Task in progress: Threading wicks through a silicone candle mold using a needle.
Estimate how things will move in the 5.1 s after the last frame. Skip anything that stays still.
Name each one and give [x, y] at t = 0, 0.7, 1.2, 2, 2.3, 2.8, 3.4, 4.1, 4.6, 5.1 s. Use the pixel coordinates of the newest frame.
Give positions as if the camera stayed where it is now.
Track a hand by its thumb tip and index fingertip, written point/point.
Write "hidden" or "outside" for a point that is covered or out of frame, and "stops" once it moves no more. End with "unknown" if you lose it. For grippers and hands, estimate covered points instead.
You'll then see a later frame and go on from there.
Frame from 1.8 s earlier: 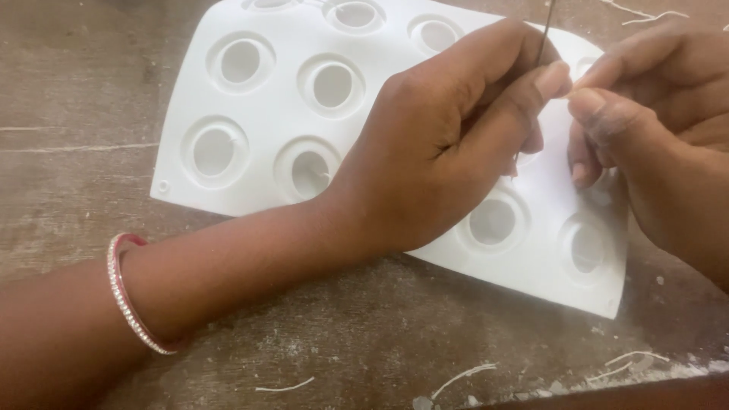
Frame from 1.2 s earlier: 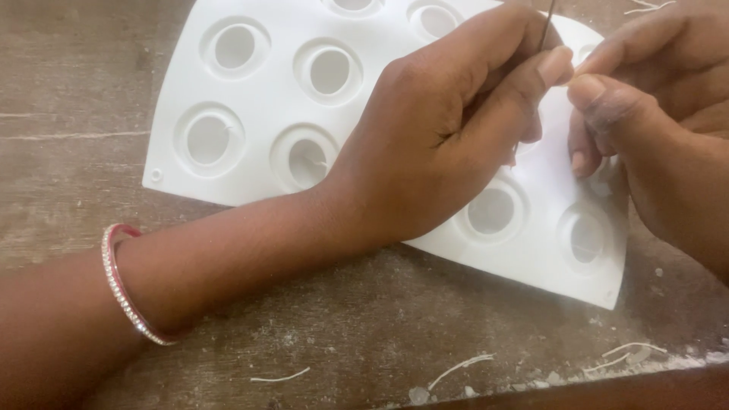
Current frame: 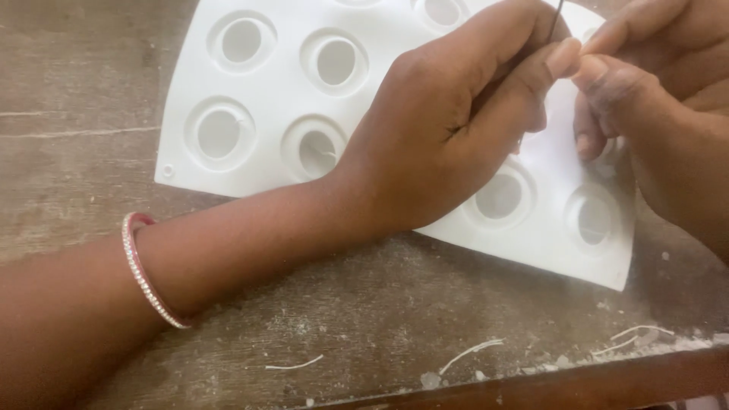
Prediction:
long metal needle: [550, 38] [560, 31] [551, 37] [551, 28] [545, 21] [554, 29] [537, 24] [517, 18] [530, 41] [535, 47]
short white cotton wick: [581, 51] hidden hidden hidden hidden hidden hidden [573, 30] [587, 26] [565, 16]
left hand: [546, 64]/[542, 87] [554, 65]/[540, 97] [555, 60]/[542, 88] [551, 58]/[540, 84] [549, 60]/[530, 93] [538, 71]/[526, 90] [535, 66]/[528, 92] [527, 44]/[528, 61] [536, 77]/[549, 64] [541, 85]/[562, 56]
right hand: [594, 55]/[585, 62] [592, 60]/[582, 63] [584, 57]/[574, 64] [586, 53]/[575, 56] [579, 60]/[578, 57] [578, 53]/[564, 63] [563, 73]/[546, 102] [593, 35]/[595, 39] [610, 37]/[614, 30] [601, 27]/[615, 15]

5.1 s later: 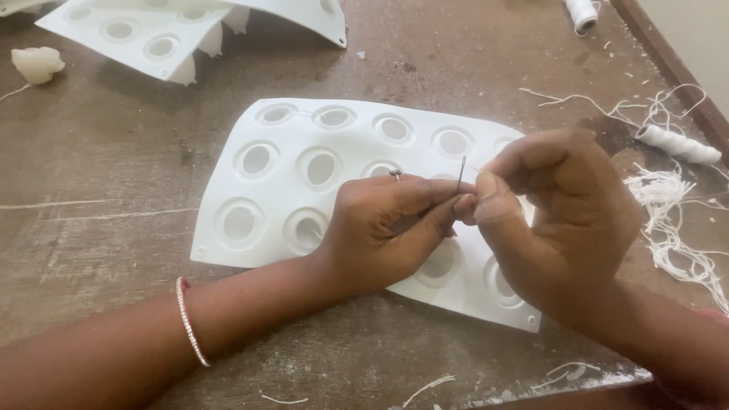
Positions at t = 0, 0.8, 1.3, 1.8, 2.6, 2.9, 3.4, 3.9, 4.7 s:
long metal needle: [459, 186] [466, 190] [418, 175] [398, 176] [418, 185] [432, 190] hidden hidden [391, 166]
short white cotton wick: [474, 170] [479, 168] [456, 173] [453, 183] [452, 166] [448, 187] [431, 198] [429, 196] [435, 158]
left hand: [465, 209]/[477, 192] [467, 213]/[476, 195] [444, 188]/[460, 179] [439, 188]/[433, 185] [447, 185]/[459, 176] [460, 202]/[472, 171] [461, 212]/[478, 182] [459, 210]/[463, 206] [422, 166]/[429, 148]
right hand: [496, 178]/[502, 173] [491, 178]/[498, 169] [471, 179]/[481, 174] [463, 190]/[472, 182] [471, 161]/[473, 157] [461, 208]/[476, 176] [437, 217]/[451, 190] [435, 210]/[450, 188] [443, 176]/[450, 161]

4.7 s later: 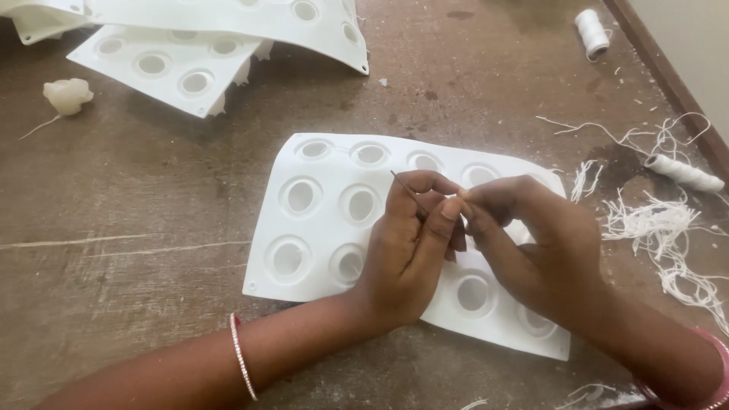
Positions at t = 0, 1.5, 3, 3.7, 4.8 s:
long metal needle: [419, 205] [475, 265] [468, 256] [464, 252] hidden
short white cotton wick: [460, 197] [458, 263] [454, 251] [452, 248] [487, 196]
left hand: [450, 207]/[454, 188] [479, 252]/[501, 219] [477, 248]/[498, 223] [483, 253]/[488, 250] [466, 202]/[474, 192]
right hand: [467, 212]/[473, 199] [466, 276]/[485, 246] [458, 265]/[478, 241] [448, 266]/[459, 232] [485, 192]/[496, 189]

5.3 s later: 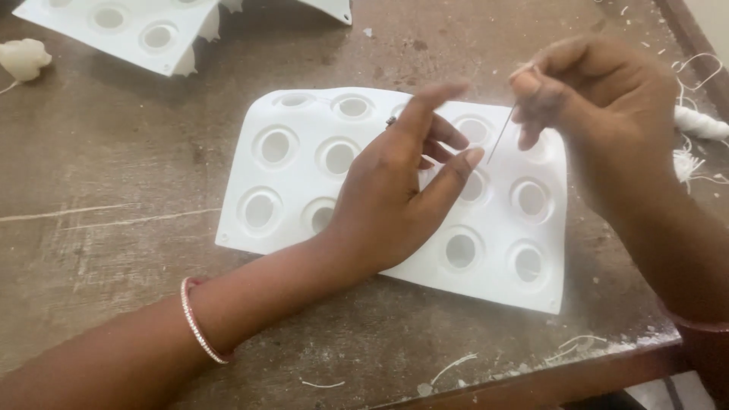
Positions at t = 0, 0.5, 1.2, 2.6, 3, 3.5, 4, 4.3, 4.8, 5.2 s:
white silicone candle mold: [399, 191] [399, 191] [399, 191] [386, 130] [381, 138] stops
long metal needle: [502, 131] [493, 146] [612, 36] [487, 270] [469, 223] [459, 218] [456, 213] stops
short white cotton wick: [524, 68] [495, 112] [668, 54] hidden hidden hidden [462, 234] hidden hidden hidden
left hand: [468, 149]/[463, 90] [488, 144]/[486, 92] [483, 201]/[491, 131] [391, 104]/[407, 113] [396, 110]/[414, 119] [403, 114]/[418, 124] [404, 108]/[420, 121] [406, 107]/[420, 116] [402, 102]/[424, 110] [406, 105]/[424, 111]
right hand: [530, 86]/[529, 90] [507, 117]/[505, 121] [633, 72]/[623, 70] [523, 331]/[521, 304] [519, 319]/[511, 286] [505, 305]/[504, 280] [499, 303]/[502, 276] [504, 318]/[500, 278] [502, 316]/[502, 272] [516, 311]/[505, 259]

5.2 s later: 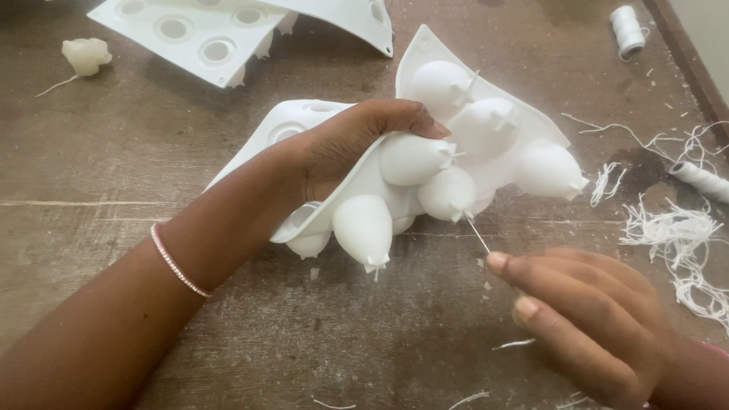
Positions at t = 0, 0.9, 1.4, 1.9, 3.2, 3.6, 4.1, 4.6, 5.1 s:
white silicone candle mold: [408, 162] [406, 164] [410, 165] [411, 159] [420, 215] [445, 207] [476, 191] [480, 187] [479, 184]
long metal needle: [480, 237] hidden hidden hidden hidden [497, 187] hidden hidden hidden
short white cotton wick: hidden hidden [475, 229] [471, 203] hidden hidden [527, 247] [503, 254] [506, 251]
left hand: [434, 131]/[449, 140] [437, 135]/[445, 148] [437, 134]/[444, 148] [442, 124]/[451, 140] [468, 328]/[473, 251] [449, 263]/[516, 199] [508, 232]/[535, 171] [514, 204]/[544, 167] [512, 195]/[545, 163]
right hand: [534, 350]/[526, 293] [491, 262]/[501, 248] [484, 241]/[492, 235] [474, 212]/[487, 216] [485, 216]/[479, 208] [514, 173]/[502, 179] [535, 152]/[523, 157] [526, 156]/[515, 157] [528, 151]/[519, 158]

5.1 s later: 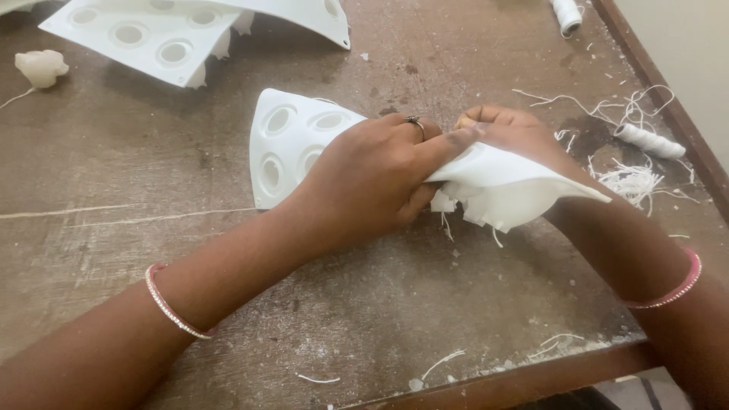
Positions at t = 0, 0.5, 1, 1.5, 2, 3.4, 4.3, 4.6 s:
white silicone candle mold: [410, 162] [410, 162] [412, 162] [411, 162] [410, 161] [365, 228] stops
long metal needle: hidden [470, 121] [473, 118] [476, 118] [478, 116] hidden [395, 151] [390, 142]
short white cotton wick: [447, 225] [444, 220] [447, 218] [445, 217] [439, 213] [356, 279] stops
left hand: [444, 170]/[470, 136] [436, 171]/[470, 138] [434, 171]/[471, 135] [434, 171]/[470, 135] [434, 170]/[472, 137] [436, 172]/[427, 182] [384, 116]/[393, 88] [385, 107]/[397, 108]
right hand: [464, 128]/[457, 136] [477, 107]/[467, 115] [480, 104]/[468, 115] [486, 102]/[475, 112] [488, 101]/[478, 116] [510, 85]/[495, 106] [411, 186]/[431, 192] [408, 190]/[427, 192]

